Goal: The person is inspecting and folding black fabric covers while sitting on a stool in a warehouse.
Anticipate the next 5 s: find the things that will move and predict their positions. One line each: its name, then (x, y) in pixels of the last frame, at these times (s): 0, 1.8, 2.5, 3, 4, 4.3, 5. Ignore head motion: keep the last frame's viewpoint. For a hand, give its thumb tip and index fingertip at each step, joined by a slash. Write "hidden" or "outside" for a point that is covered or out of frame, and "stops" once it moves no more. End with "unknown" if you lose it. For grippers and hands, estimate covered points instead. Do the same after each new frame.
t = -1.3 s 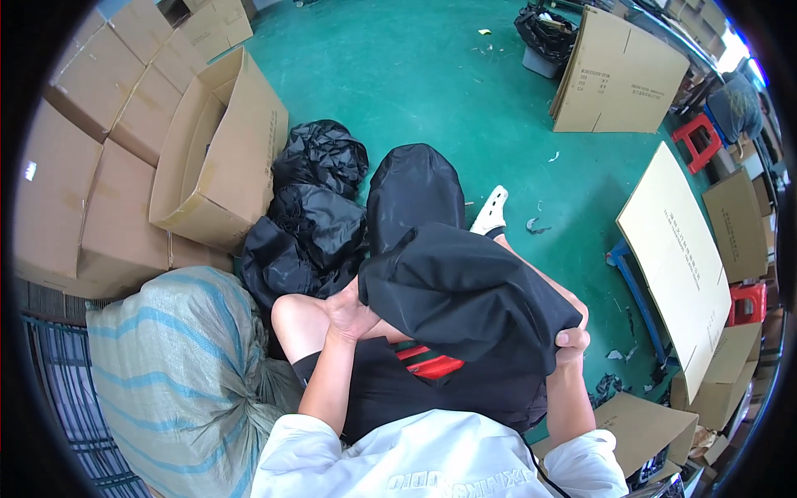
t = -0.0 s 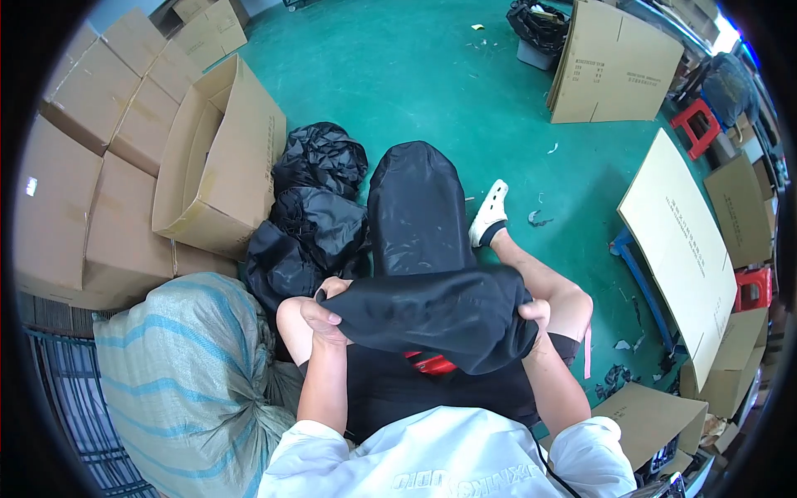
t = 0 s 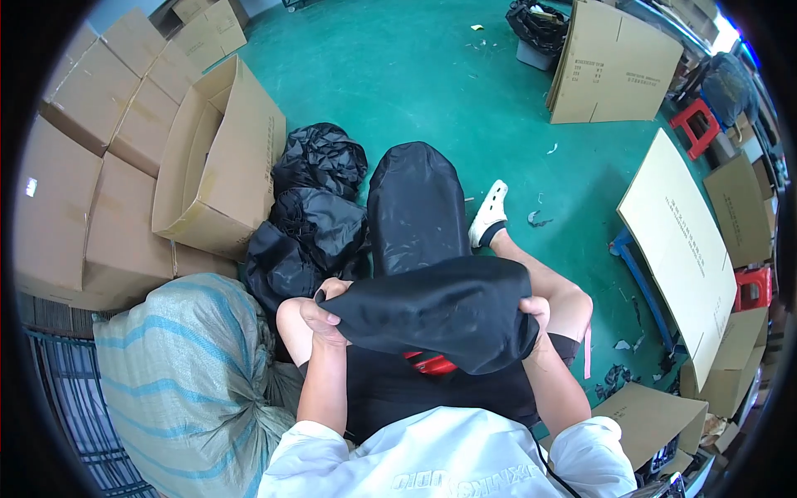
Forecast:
black fabric cover: (433, 311) (412, 296) (412, 202) (419, 217) (417, 218) (419, 220) (418, 226)
left hand: (330, 321)/(327, 308) (315, 305)/(310, 284) (352, 161)/(359, 139) (375, 159)/(370, 151) (372, 259)/(382, 260) (387, 283)/(392, 289) (391, 301)/(397, 303)
right hand: (525, 311)/(491, 288) (479, 269)/(465, 261) (453, 152)/(449, 147) (449, 153)/(452, 148) (468, 255)/(469, 259) (469, 266)/(466, 274) (465, 279)/(466, 282)

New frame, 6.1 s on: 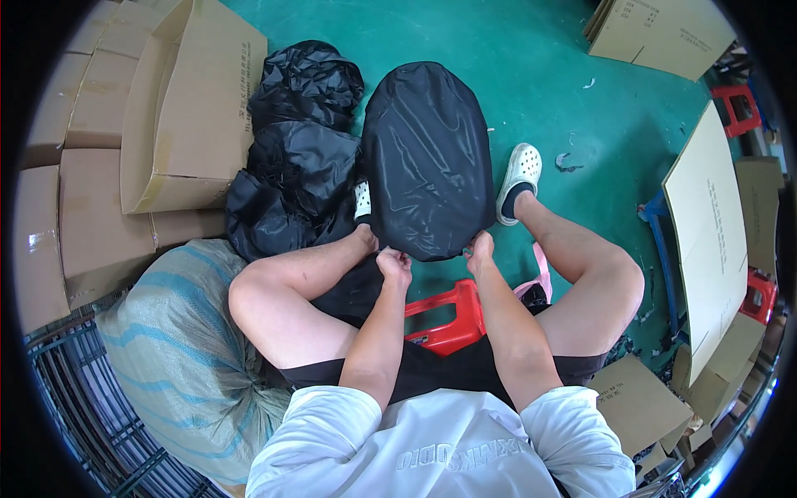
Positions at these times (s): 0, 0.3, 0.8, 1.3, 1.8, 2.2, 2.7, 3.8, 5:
black fabric cover: (427, 162) (427, 164) (427, 161) (420, 160) (439, 146) (446, 141) (446, 146) (426, 171) (426, 171)
black fabric cover: hidden hidden hidden hidden hidden hidden hidden (265, 208) (238, 206)
left hand: (395, 247)/(396, 244) (365, 223)/(379, 229) (375, 223)/(383, 226) (363, 219)/(363, 223) (451, 108)/(437, 72) (464, 103)/(441, 72) (427, 108)/(414, 79) (292, 231)/(269, 221) (176, 190)/(185, 172)
right hand: (476, 229)/(471, 232) (498, 219)/(490, 226) (493, 211)/(489, 214) (484, 212)/(489, 213) (442, 205)/(460, 177) (441, 205)/(461, 174) (439, 202)/(460, 169) (481, 168)/(478, 141) (461, 164)/(462, 140)

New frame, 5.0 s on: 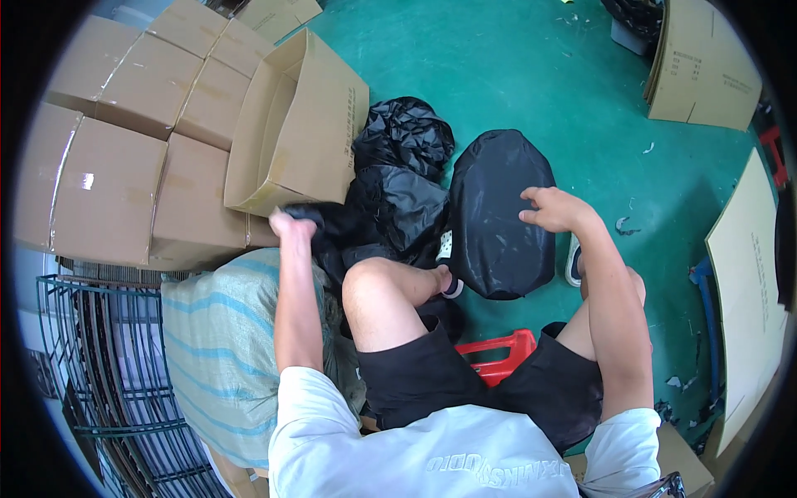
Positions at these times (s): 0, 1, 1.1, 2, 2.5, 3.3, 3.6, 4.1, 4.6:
black fabric cover: (329, 227) (498, 135) (504, 145) (521, 172) (518, 152) (526, 173) (551, 177) (565, 185) (518, 153)
left hand: (275, 200)/(286, 187) (469, 101)/(475, 102) (456, 97)/(461, 101) (502, 135)/(510, 145) (472, 112)/(486, 115) (537, 157)/(521, 159) (442, 101)/(447, 113) (506, 125)/(527, 118) (449, 130)/(461, 108)
right hand: (524, 215)/(527, 195) (548, 156)/(539, 139) (542, 140)/(532, 134) (586, 157)/(559, 138) (601, 138)/(583, 125) (508, 204)/(509, 179) (627, 151)/(601, 125) (674, 187)/(586, 160) (551, 150)/(530, 160)

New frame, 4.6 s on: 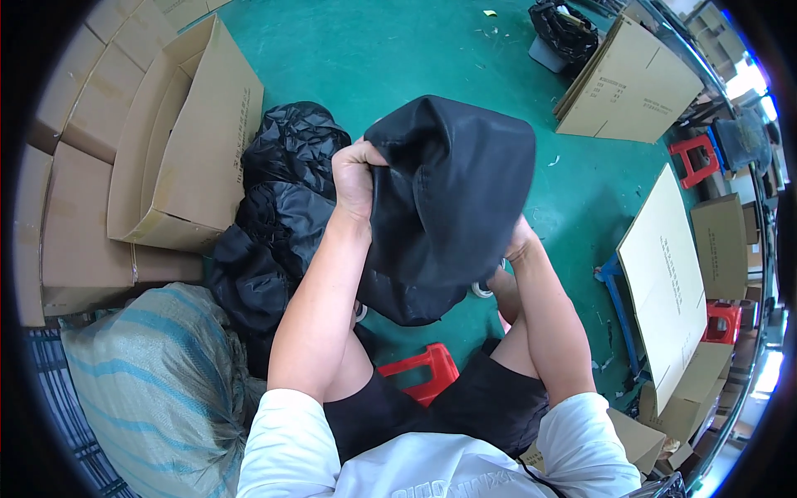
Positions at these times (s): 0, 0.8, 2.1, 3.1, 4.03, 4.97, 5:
black fabric cover: (451, 187) (459, 214) (440, 223) (414, 231) (404, 225) (416, 235) (416, 234)
left hand: (377, 159)/(394, 134) (416, 145)/(453, 182) (364, 218)/(387, 204) (361, 150)/(367, 157) (399, 250)/(393, 260) (371, 274)/(369, 280) (373, 274)/(370, 281)
right hand: (486, 184)/(457, 189) (554, 193)/(523, 169) (512, 212)/(496, 203) (446, 151)/(450, 156) (465, 257)/(460, 264) (464, 266)/(469, 272) (464, 267)/(469, 274)

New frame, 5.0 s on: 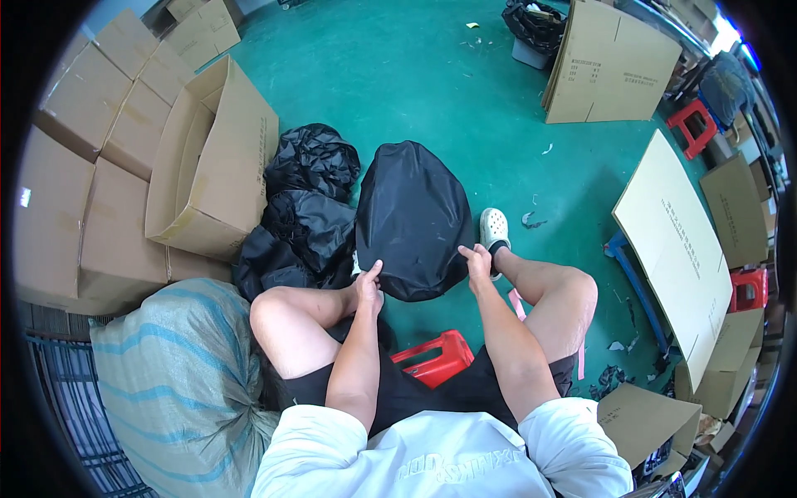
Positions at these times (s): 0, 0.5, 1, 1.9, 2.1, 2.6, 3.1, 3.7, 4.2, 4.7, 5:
left hand: (378, 260)/(376, 268) (368, 254)/(371, 253) (374, 248)/(396, 247) (395, 257)/(400, 270) (382, 255)/(389, 270) (389, 293)/(396, 299) (383, 297)/(391, 294) (365, 268)/(373, 279) (368, 270)/(375, 273) (365, 278)/(372, 284) (363, 269)/(362, 277)
right hand: (462, 247)/(468, 252) (445, 274)/(453, 265) (437, 254)/(432, 248) (440, 261)/(433, 266) (437, 261)/(426, 267) (459, 276)/(459, 284) (459, 282)/(451, 285) (472, 267)/(465, 278) (473, 284)/(466, 295) (472, 283)/(458, 293) (473, 280)/(464, 288)

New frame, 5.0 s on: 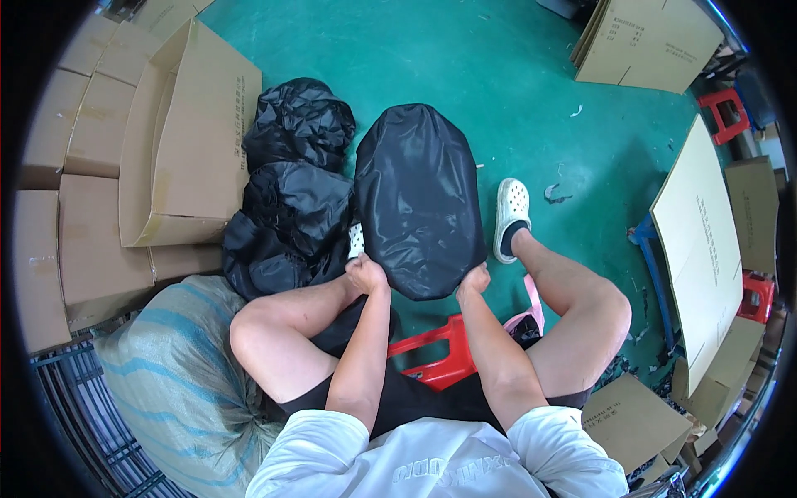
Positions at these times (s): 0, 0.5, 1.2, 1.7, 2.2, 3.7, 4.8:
black fabric cover: (418, 202) (420, 200) (416, 198) (414, 185) stops
left hand: (364, 248)/(363, 255) (436, 129)/(414, 99) (435, 164)/(415, 136) (450, 269)/(430, 242) (425, 237)/(421, 213) (472, 220)/(464, 206) (467, 225)/(462, 203)
right hand: (488, 260)/(477, 266) (510, 178)/(514, 179) (428, 264)/(430, 245) (428, 243)/(431, 222) (437, 232)/(436, 214) (476, 206)/(474, 194) (475, 212)/(469, 195)

